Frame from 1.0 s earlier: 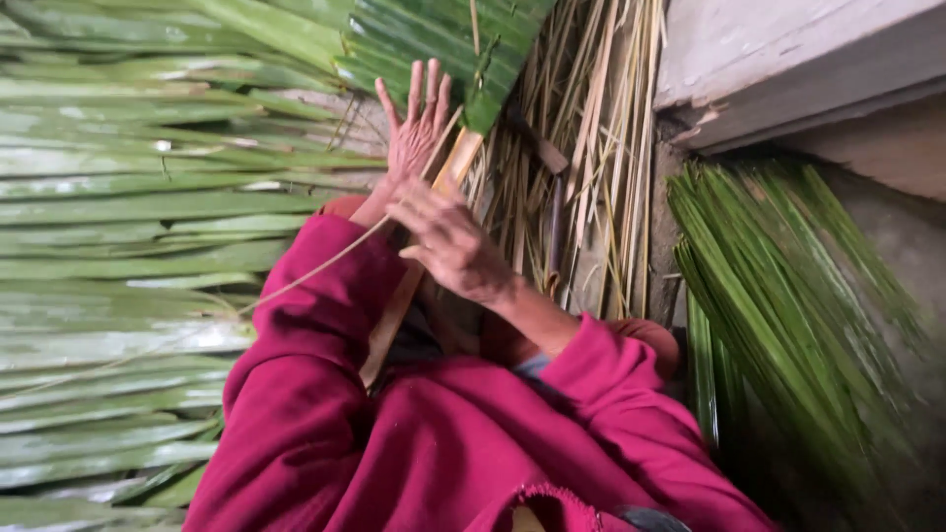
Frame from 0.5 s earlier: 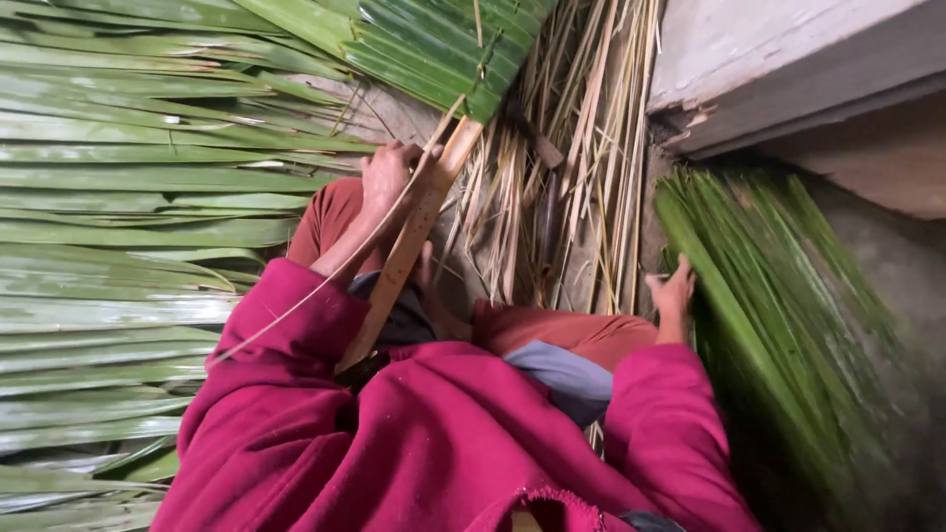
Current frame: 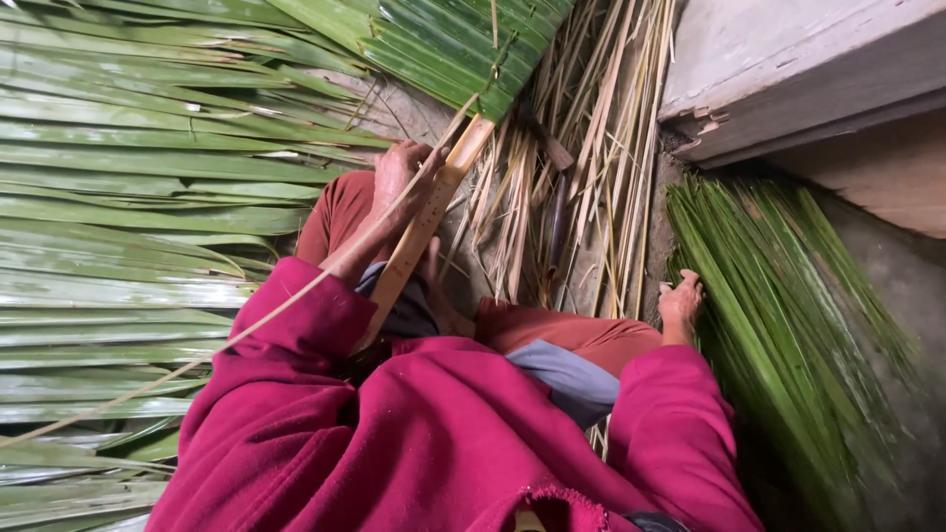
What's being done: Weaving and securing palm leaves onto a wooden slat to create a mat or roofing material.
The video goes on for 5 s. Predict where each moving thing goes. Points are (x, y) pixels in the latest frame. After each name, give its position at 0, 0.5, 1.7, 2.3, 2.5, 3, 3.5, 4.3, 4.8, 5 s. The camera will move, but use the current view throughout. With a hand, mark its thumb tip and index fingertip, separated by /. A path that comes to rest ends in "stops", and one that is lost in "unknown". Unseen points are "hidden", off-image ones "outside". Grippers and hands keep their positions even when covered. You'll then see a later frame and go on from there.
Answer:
pair of long green palm leaves: (692, 281) (711, 307) (535, 189) (538, 214) (545, 203) (595, 246) (582, 227) (619, 190) (661, 212) (683, 206)
wooden slat with stitched leaf panel: (466, 151) (464, 154) (452, 162) (452, 162) (452, 162) (452, 162) (452, 162) (509, 80) (509, 100) (503, 92)
left hand: (442, 152)/(437, 170) (461, 176)/(461, 183) (529, 158)/(522, 135) (529, 168)/(511, 155) (528, 180)/(520, 165) (528, 173)/(523, 166) (493, 153)/(487, 154) (506, 112)/(498, 110) (506, 112)/(499, 119) (534, 119)/(527, 126)
right hand: (664, 285)/(681, 274) (694, 260)/(700, 254) (543, 217)/(550, 187) (539, 220)/(552, 193) (545, 207)/(557, 175) (562, 205)/(562, 173) (468, 275)/(480, 265) (450, 187)/(462, 158) (455, 186)/(471, 142) (449, 181)/(466, 143)

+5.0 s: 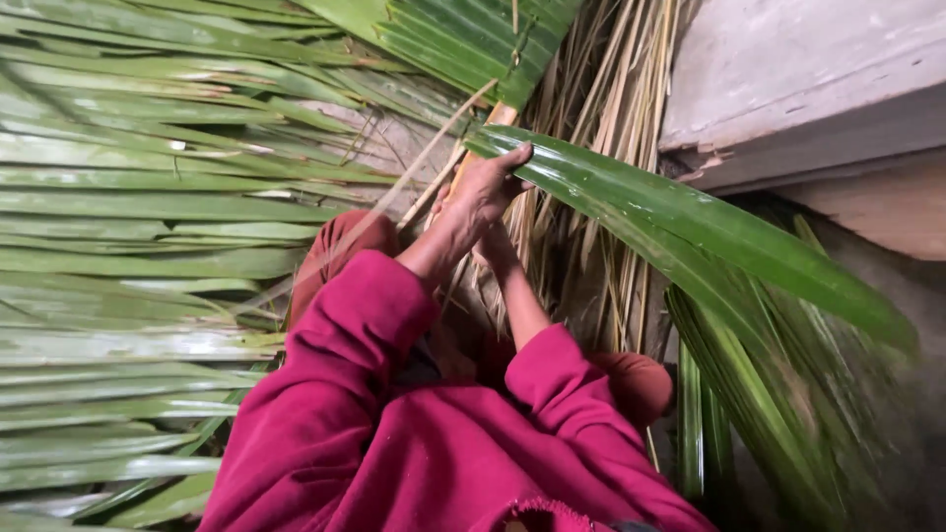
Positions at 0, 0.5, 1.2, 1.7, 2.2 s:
pair of long green palm leaves: (673, 233) (546, 179) (523, 142) stops
wooden slat with stitched leaf panel: (498, 121) (475, 174) stops
left hand: (528, 148)/(520, 153) (436, 107)/(437, 115) (439, 88)/(444, 103) (459, 107)/(460, 121) (454, 104)/(450, 122)
right hand: (445, 208)/(461, 170) (488, 215)/(486, 212) (520, 129)/(506, 105) (521, 126)/(505, 104) (534, 134)/(550, 134)

